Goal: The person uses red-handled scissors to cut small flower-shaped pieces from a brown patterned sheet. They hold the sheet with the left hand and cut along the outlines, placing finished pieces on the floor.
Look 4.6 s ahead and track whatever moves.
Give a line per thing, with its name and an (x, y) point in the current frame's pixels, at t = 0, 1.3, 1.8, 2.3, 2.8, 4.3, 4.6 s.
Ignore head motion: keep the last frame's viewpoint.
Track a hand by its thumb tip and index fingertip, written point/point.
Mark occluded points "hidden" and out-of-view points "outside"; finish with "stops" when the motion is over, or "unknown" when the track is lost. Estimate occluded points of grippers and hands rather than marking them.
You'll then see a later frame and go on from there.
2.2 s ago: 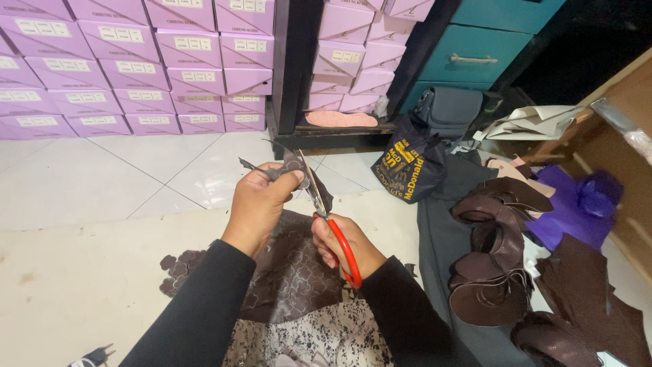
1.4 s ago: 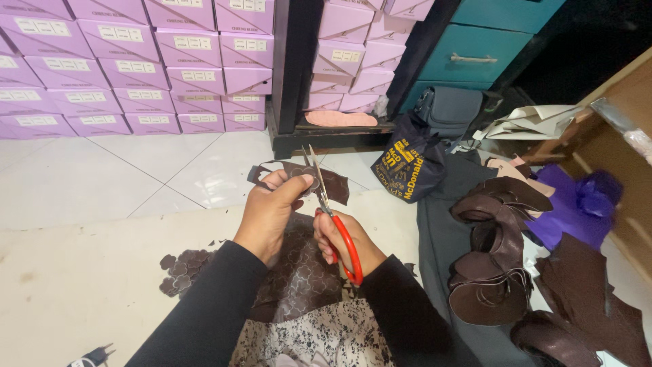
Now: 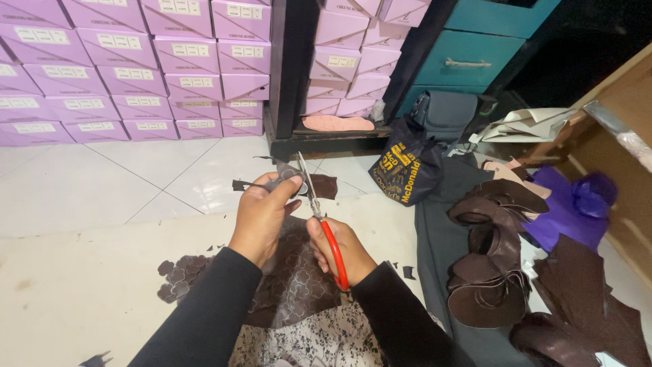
red-handled scissors: (321, 219) (327, 234) (335, 234) (326, 237) (327, 233) (346, 225) (347, 223)
small brown flower-outlined piece: (290, 179) (292, 197) (305, 189) (297, 193) (295, 190) (312, 181) (311, 179)
left hand: (296, 180)/(294, 176) (292, 195)/(293, 188) (312, 193)/(318, 192) (306, 200)/(310, 200) (303, 194)/(308, 196) (320, 188)/(325, 184) (318, 186)/(322, 186)
right hand: (311, 220)/(315, 243) (317, 236)/(324, 258) (325, 235)/(330, 260) (317, 237)/(322, 259) (318, 233)/(324, 255) (337, 226)/(345, 247) (338, 225)/(346, 246)

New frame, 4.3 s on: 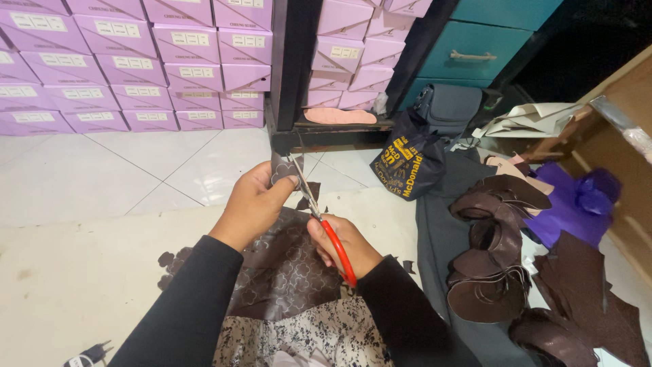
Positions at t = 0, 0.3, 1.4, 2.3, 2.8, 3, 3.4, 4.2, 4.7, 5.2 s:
red-handled scissors: (321, 218) (321, 217) (325, 211) (329, 211) (330, 207) (330, 206) (323, 207) (320, 207) (318, 210) (318, 217)
small brown flower-outlined piece: (285, 171) (284, 169) (288, 168) (293, 168) (300, 174) (302, 173) (295, 173) (285, 171) (285, 174) (282, 179)
left hand: (293, 179)/(299, 175) (291, 177)/(297, 177) (294, 176)/(301, 176) (298, 170)/(299, 170) (303, 175)/(302, 175) (304, 173)/(303, 174) (299, 172)/(299, 173) (292, 165)/(297, 170) (289, 168)/(293, 174) (286, 176)/(291, 180)
right hand: (311, 220)/(319, 241) (310, 219)/(320, 241) (317, 213)/(324, 236) (322, 211)/(329, 236) (325, 210)/(325, 236) (321, 209)/(323, 231) (313, 208)/(318, 232) (312, 209)/(317, 232) (308, 210)/(318, 234) (308, 221)/(319, 242)

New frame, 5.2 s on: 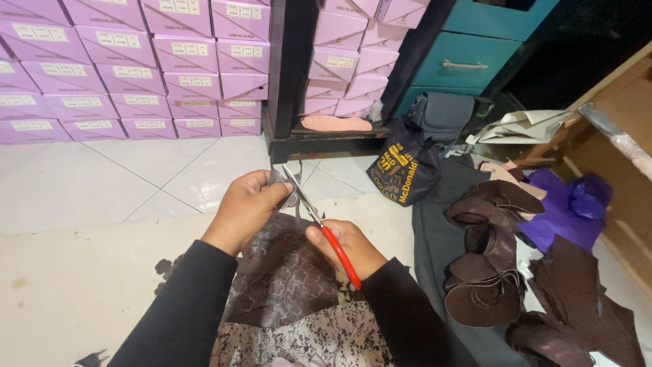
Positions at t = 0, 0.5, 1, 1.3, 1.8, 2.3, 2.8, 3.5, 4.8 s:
red-handled scissors: (321, 225) (325, 225) (329, 225) (333, 227) (343, 222) (355, 235) (359, 238) (354, 246) (357, 241)
small brown flower-outlined piece: (285, 188) (297, 186) (300, 189) (307, 194) (314, 189) (331, 203) (336, 210) (331, 219) (335, 216)
left hand: (289, 185)/(293, 189) (300, 189)/(305, 191) (303, 191)/(307, 195) (312, 193)/(316, 196) (318, 192)/(321, 195) (335, 209)/(335, 206) (339, 212)/(340, 218) (333, 219)/(334, 220) (339, 218)/(338, 223)
right hand: (312, 230)/(322, 250) (316, 228)/(319, 245) (321, 227)/(329, 249) (326, 228)/(328, 247) (335, 225)/(343, 245) (347, 237)/(353, 255) (353, 239)/(356, 256) (349, 246)/(355, 260) (352, 244)/(352, 255)

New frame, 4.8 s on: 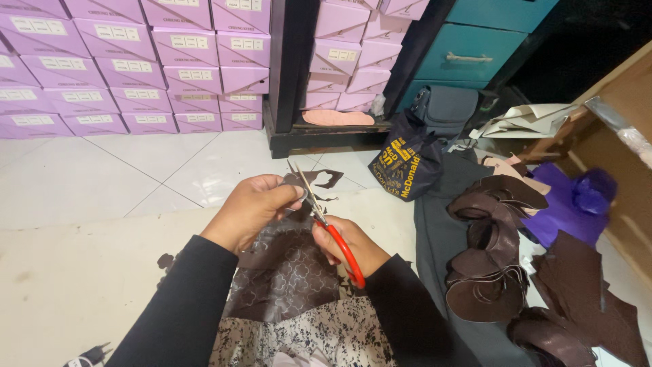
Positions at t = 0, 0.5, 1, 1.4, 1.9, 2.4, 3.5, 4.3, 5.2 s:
left hand: (300, 190)/(300, 198) (295, 189)/(293, 187) (298, 187)/(296, 185) (302, 185)/(301, 186) (299, 184)/(300, 184) (291, 179)/(293, 183) (283, 179)/(288, 184) (290, 189)/(290, 194) (287, 190)/(286, 197)

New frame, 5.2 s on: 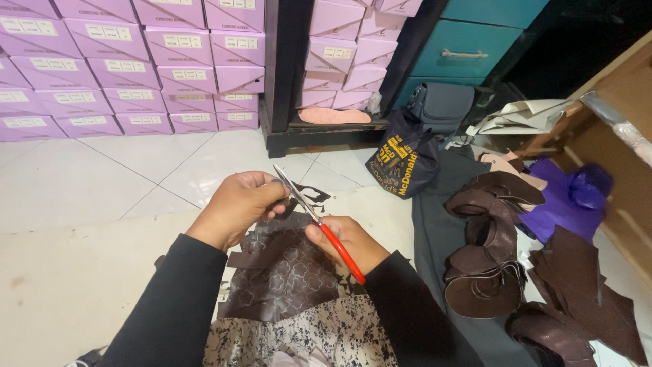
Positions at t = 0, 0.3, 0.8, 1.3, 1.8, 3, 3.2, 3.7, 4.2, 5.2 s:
small brown flower-outlined piece: (282, 191) (286, 182) (290, 183) (291, 184) (287, 183) (284, 184) (285, 185) (285, 185) (284, 185) (272, 178)
left hand: (286, 187)/(285, 195) (293, 185)/(292, 182) (298, 184)/(302, 193) (299, 187)/(304, 189) (295, 186)/(300, 189) (290, 189)/(291, 196) (293, 190)/(295, 199) (290, 189)/(291, 198) (288, 191)/(289, 200) (279, 181)/(281, 188)

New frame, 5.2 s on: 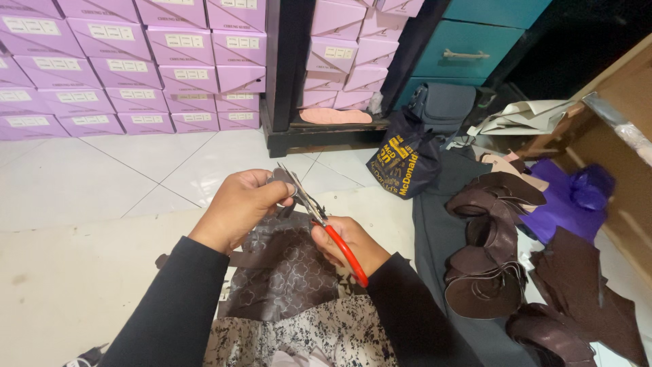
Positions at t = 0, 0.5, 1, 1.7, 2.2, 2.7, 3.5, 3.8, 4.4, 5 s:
red-handled scissors: (324, 224) (322, 226) (292, 214) (275, 202) (266, 189) (244, 199) (219, 181) (153, 161) (201, 74) (239, 156)
small brown flower-outlined piece: (282, 185) (285, 187) (251, 175) (245, 170) (237, 156) (195, 151) (164, 121) (80, 75) outside outside
left hand: (289, 187)/(290, 194) (291, 191)/(291, 200) (255, 177)/(260, 183) (244, 164)/(246, 168) (235, 150)/(239, 154) (194, 140)/(205, 153) (155, 101)/(172, 117) (69, 43)/(103, 70) outside outside
right hand: (317, 228)/(326, 249) (313, 232)/(313, 245) (282, 219)/(285, 238) (263, 206)/(268, 228) (255, 189)/(265, 214) (228, 202)/(229, 244) (188, 184)/(221, 230) (93, 151)/(153, 234) (153, 41)/(152, 169) (211, 151)/(212, 213)

